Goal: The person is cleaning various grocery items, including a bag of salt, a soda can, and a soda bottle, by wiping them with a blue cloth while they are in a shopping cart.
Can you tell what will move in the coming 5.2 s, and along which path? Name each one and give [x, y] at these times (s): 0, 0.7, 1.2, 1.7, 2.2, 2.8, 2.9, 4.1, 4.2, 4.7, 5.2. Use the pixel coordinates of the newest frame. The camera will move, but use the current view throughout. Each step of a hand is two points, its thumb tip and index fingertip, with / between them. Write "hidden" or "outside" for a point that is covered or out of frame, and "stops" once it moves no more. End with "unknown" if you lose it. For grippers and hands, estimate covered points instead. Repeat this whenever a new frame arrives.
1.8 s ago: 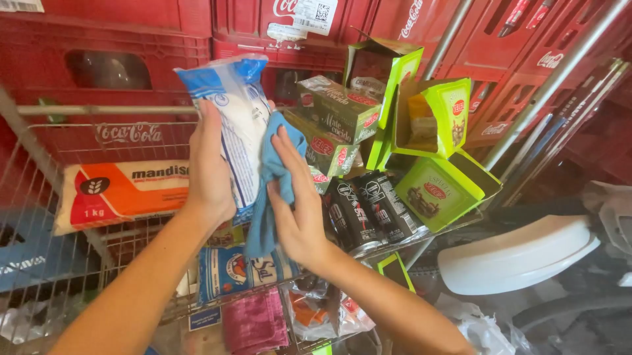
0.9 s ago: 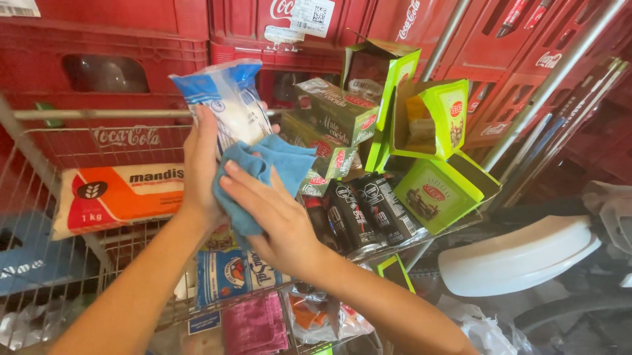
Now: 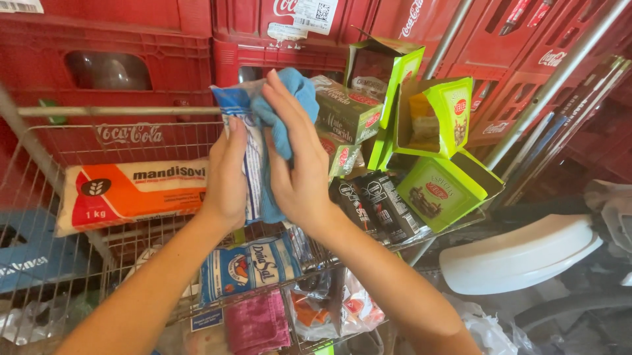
blue and white salt bag: [247, 150] [224, 125] [242, 151] [199, 106] [220, 115] [209, 101] [206, 106] [211, 116] [202, 115] [263, 171] [222, 111]
blue cloth: [282, 133] [284, 170] [275, 126] [256, 161] [269, 187] [254, 166] [251, 173] [239, 183] [242, 171] [293, 140] [232, 168]
left hand: [235, 119]/[265, 99] [181, 98]/[247, 83] [227, 107]/[255, 90] [156, 85]/[190, 63] [174, 102]/[220, 119] [230, 100]/[201, 79] [221, 95]/[187, 81] [181, 97]/[214, 115] [155, 83]/[208, 91] [267, 129]/[290, 138] [194, 107]/[233, 112]
right hand: [272, 131]/[266, 93] [276, 200]/[263, 167] [259, 116]/[241, 78] [253, 147]/[259, 101] [243, 167]/[250, 149] [247, 175]/[257, 117] [237, 183]/[245, 124] [227, 181]/[230, 121] [231, 178]/[234, 119] [293, 119]/[313, 104] [248, 176]/[223, 149]

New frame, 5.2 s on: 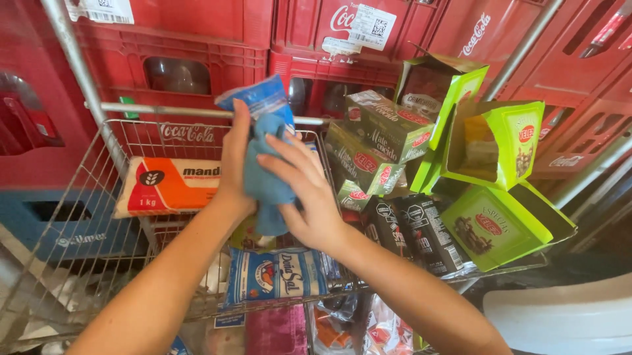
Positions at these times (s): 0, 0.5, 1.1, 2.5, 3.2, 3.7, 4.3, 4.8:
blue and white salt bag: [265, 118] [240, 126] [297, 176] [290, 166] [270, 136] [273, 127] [268, 268] [281, 268]
blue cloth: [266, 176] [285, 173] [332, 154] [321, 151] [303, 188] [300, 182] [360, 130] [356, 131]
left hand: [239, 112]/[275, 121] [186, 98]/[250, 84] [298, 131]/[324, 151] [321, 145]/[313, 146] [264, 103]/[263, 115] [308, 130]/[294, 137] [284, 278]/[273, 266] [287, 290]/[280, 273]
right hand: [280, 185]/[258, 156] [294, 175]/[286, 150] [336, 141]/[338, 108] [335, 143]/[326, 111] [271, 183]/[279, 158] [298, 145]/[293, 154] [370, 118]/[383, 102] [361, 117]/[372, 101]

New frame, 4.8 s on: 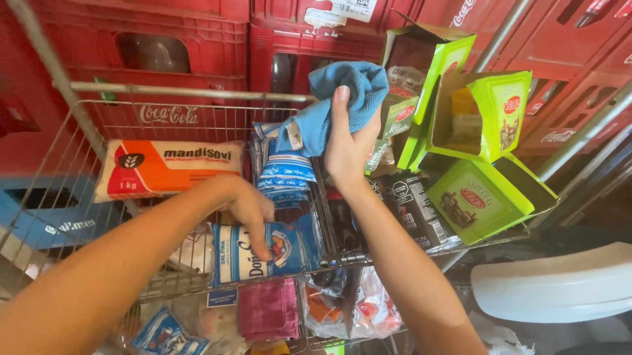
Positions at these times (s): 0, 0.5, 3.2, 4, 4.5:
blue and white salt bag: [269, 248] [267, 249] [255, 255] stops
blue cloth: [336, 104] [331, 106] [321, 144] [287, 143] [312, 114]
black energy drink can: [419, 213] [419, 213] [285, 124] [239, 134] [239, 135]
left hand: [271, 269]/[266, 253] [272, 257]/[271, 236] [232, 236]/[232, 218] [259, 120]/[237, 105] [270, 139]/[238, 99]
right hand: [340, 88]/[353, 71] [333, 94]/[339, 85] [271, 155]/[312, 96] [261, 150]/[281, 106] [299, 118]/[317, 81]

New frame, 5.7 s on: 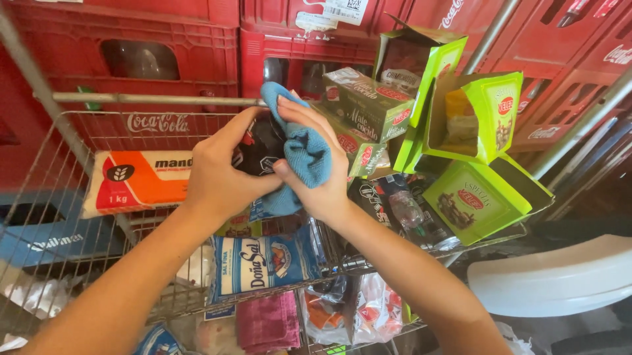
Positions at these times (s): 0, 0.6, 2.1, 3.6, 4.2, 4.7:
blue cloth: [296, 153] [305, 147] [309, 158] [290, 149] [267, 107] [247, 144]
black energy drink can: [260, 146] [252, 132] [252, 131] [259, 100] [237, 108] [209, 89]
left hand: [291, 162]/[271, 109] [289, 151]/[257, 98] [285, 155]/[257, 97] [275, 69]/[261, 65] [247, 72]/[232, 46] [177, 43]/[203, 41]
right hand: [271, 164]/[282, 112] [307, 132]/[287, 122] [294, 143]/[288, 124] [279, 144]/[298, 92] [263, 97]/[266, 30] [245, 159]/[243, 100]

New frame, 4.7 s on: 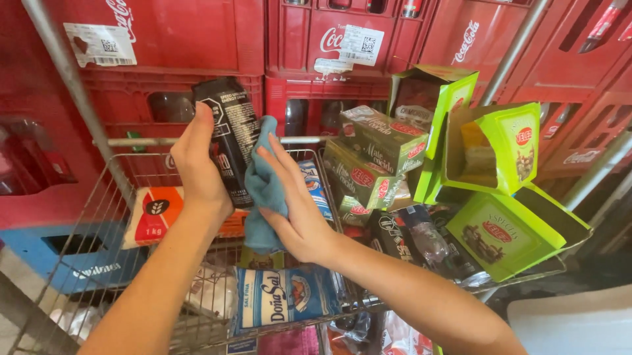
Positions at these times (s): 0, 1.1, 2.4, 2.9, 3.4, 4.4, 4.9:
blue cloth: [264, 187] [277, 203] [326, 158] [306, 175] [295, 194] [336, 147] [282, 196]
black energy drink can: [232, 140] [240, 144] [297, 151] [279, 139] [272, 129] [303, 154] [256, 132]
left hand: [207, 106]/[229, 100] [203, 121]/[217, 114] [314, 174]/[276, 122] [295, 154]/[257, 108] [271, 139]/[245, 100] [319, 175]/[289, 126] [264, 132]/[237, 99]
right hand: [262, 201]/[260, 149] [287, 170]/[279, 166] [337, 133]/[318, 115] [314, 147]/[289, 153] [300, 159]/[288, 149] [348, 136]/[328, 133] [278, 183]/[269, 170]

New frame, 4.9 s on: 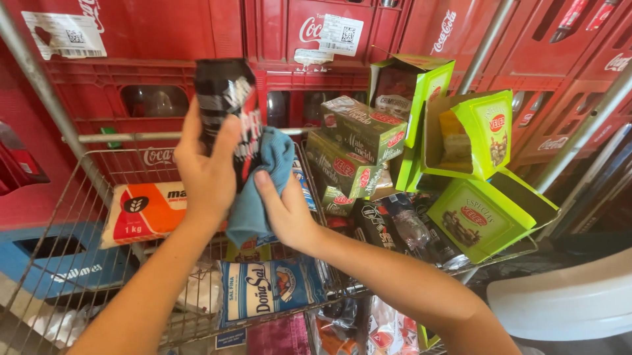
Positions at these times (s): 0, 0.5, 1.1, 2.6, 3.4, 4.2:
blue cloth: [263, 185] [268, 190] [269, 187] [267, 190] [301, 147] [321, 133]
black energy drink can: [232, 120] [245, 129] [253, 132] [243, 128] [273, 147] [281, 147]
left hand: [240, 120]/[211, 88] [230, 124]/[236, 101] [260, 138]/[228, 101] [226, 126]/[211, 106] [295, 156]/[264, 114] [300, 170]/[273, 117]
right hand: [258, 172]/[248, 159] [274, 161]/[262, 154] [284, 152]/[278, 133] [256, 165]/[263, 151] [281, 156]/[276, 136] [330, 94]/[324, 103]

